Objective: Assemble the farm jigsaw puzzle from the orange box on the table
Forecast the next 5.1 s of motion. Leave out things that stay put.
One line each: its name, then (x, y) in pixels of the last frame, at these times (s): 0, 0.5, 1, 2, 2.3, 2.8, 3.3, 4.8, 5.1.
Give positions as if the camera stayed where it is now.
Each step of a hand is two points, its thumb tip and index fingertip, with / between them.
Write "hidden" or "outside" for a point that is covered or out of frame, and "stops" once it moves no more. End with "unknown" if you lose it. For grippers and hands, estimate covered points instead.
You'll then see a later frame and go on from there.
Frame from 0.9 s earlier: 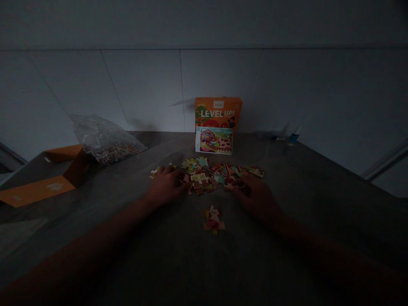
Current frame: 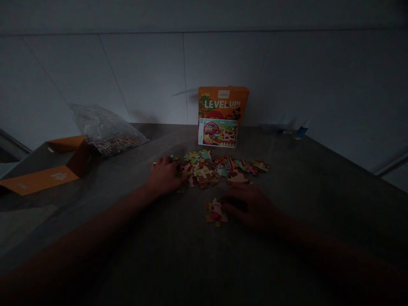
cow body puzzle piece with brown spots: hidden hidden hidden (188, 168) (185, 162) (227, 184) (230, 191) (226, 214) (226, 215)
white and brown spotted puzzle piece: hidden (177, 160) (219, 182) (226, 174) (226, 174) hidden hidden hidden hidden
left hand: (187, 175)/(181, 166) (178, 165)/(174, 159) (213, 188)/(208, 186) (193, 176)/(185, 167) (191, 163)/(182, 163) (216, 221)/(219, 194) (215, 223)/(218, 195) (209, 222)/(216, 219) (209, 223)/(216, 220)
right hand: (225, 206)/(221, 203) (225, 204)/(222, 203) (226, 191)/(228, 199) (239, 177)/(235, 174) (232, 185)/(226, 182) (234, 182)/(234, 193) (236, 186)/(237, 196) (226, 204)/(243, 212) (222, 203)/(245, 211)

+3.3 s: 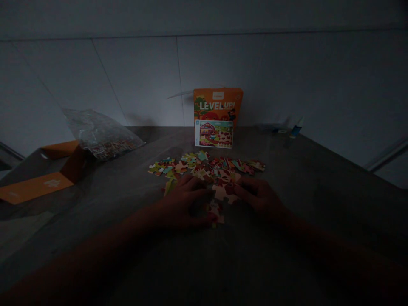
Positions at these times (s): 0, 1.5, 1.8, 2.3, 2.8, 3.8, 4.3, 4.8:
cow head puzzle piece: (216, 213) (208, 212) (208, 210) (205, 216) stops
cow body puzzle piece with brown spots: (225, 192) (223, 216) stops
cow patch puzzle piece with green edge: (181, 167) (181, 167) (181, 167) (181, 167) (181, 167) (181, 167) (182, 170) (223, 198)
left hand: (212, 225)/(215, 196) (206, 224)/(213, 221) (206, 225)/(213, 222) (202, 214)/(208, 211) (198, 212)/(207, 207) (193, 189)/(197, 190) (183, 174)/(182, 169) (214, 211)/(215, 189)
right hand: (232, 187)/(234, 197) (223, 205)/(240, 213) (220, 204)/(242, 212) (233, 200)/(244, 207) (233, 206)/(240, 206) (229, 211)/(241, 216) (229, 211)/(240, 215) (224, 209)/(227, 215)

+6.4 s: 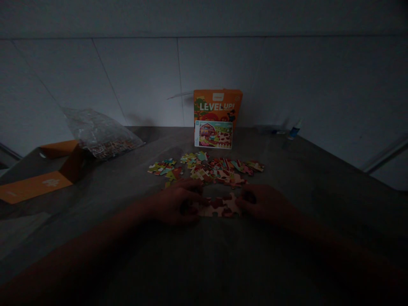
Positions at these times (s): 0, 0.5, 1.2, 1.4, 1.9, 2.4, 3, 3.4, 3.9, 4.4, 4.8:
cow patch puzzle piece with green edge: (231, 205) (229, 206) (230, 207) (231, 206) (231, 207) (231, 207) (231, 207) (232, 206) (219, 227) stops
right hand: (236, 199)/(243, 202) (237, 200)/(243, 199) (227, 217)/(221, 203) (226, 215)/(222, 200) (227, 215)/(222, 202) (225, 215)/(221, 203) (226, 216)/(224, 199) (225, 217)/(224, 200) (222, 245)/(214, 206) (227, 244)/(219, 214) (224, 244)/(219, 219)

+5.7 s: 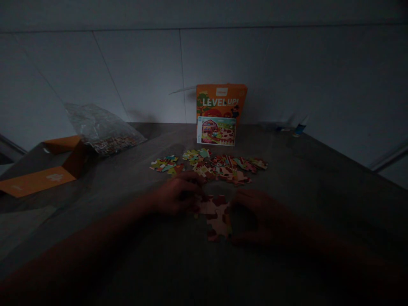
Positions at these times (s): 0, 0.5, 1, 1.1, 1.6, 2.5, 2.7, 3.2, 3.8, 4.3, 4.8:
cow head puzzle piece: (198, 205) (198, 205) hidden hidden hidden hidden hidden (200, 220) (197, 219) stops
cow body puzzle piece with brown spots: (215, 204) (215, 204) (215, 204) (215, 204) (215, 204) (217, 205) (217, 206) (223, 221) (220, 220) stops
cow patch puzzle piece with green edge: (219, 226) (219, 226) (219, 225) (218, 220) (231, 213) (234, 237) (238, 225) (234, 195) (226, 190) (221, 189) hidden
left hand: (196, 201)/(209, 201) (195, 197)/(202, 197) (207, 216)/(217, 216) (206, 215)/(217, 216) (204, 215)/(215, 214) (201, 219)/(215, 212) (199, 219)/(214, 213) (201, 230)/(219, 226) (212, 225)/(233, 204) (212, 213)/(230, 200) (186, 170)/(188, 167)
right hand: (233, 244)/(231, 214) (233, 242)/(234, 215) (228, 241)/(221, 224) (229, 237)/(224, 227) (247, 224)/(241, 227) (238, 244)/(229, 230) (242, 229)/(234, 218) (238, 198)/(232, 194) (233, 195)/(231, 194) (230, 193)/(226, 193) (232, 176)/(233, 168)

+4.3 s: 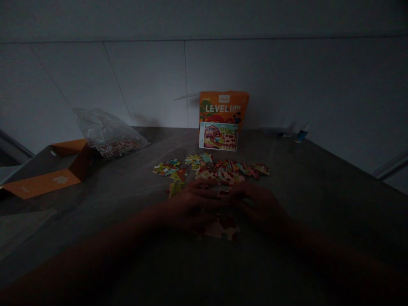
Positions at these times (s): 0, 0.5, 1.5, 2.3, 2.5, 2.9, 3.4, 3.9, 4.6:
cream and dark red puzzle piece: hidden hidden hidden (238, 178) (237, 179) (222, 178) (214, 185) (222, 197) (237, 206)
left hand: (215, 219)/(233, 206) (189, 174)/(191, 172) (205, 206)/(218, 180) (191, 180)/(192, 169) (194, 183)/(195, 170) (209, 210)/(224, 184) (205, 187)/(211, 173) (209, 195)/(217, 180) (210, 238)/(223, 202)
right hand: (233, 199)/(229, 199) (234, 182)/(236, 174) (234, 174)/(237, 175) (235, 181)/(238, 168) (240, 173)/(238, 167) (230, 177)/(231, 170) (226, 187)/(222, 169) (227, 186)/(224, 175) (231, 199)/(228, 198)

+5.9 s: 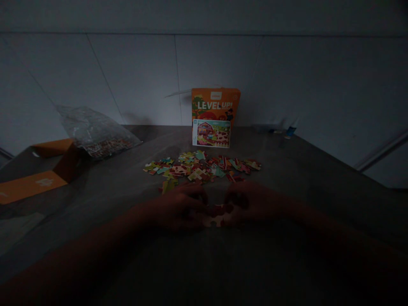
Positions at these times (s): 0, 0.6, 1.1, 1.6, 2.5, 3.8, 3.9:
cream and dark red puzzle piece: (231, 214) (218, 199) hidden hidden hidden hidden hidden
pink puzzle piece: hidden hidden hidden hidden (241, 167) (219, 169) (212, 176)
left hand: (203, 227)/(216, 217) (206, 219)/(221, 195) (184, 176)/(188, 173) (185, 177)/(188, 173) (187, 179)/(190, 174) (200, 206)/(215, 177) (200, 205)/(217, 180)
right hand: (230, 221)/(227, 208) (223, 187)/(221, 189) (233, 173)/(235, 165) (240, 169)/(241, 165) (239, 172)/(239, 161) (224, 183)/(229, 161) (219, 193)/(219, 171)

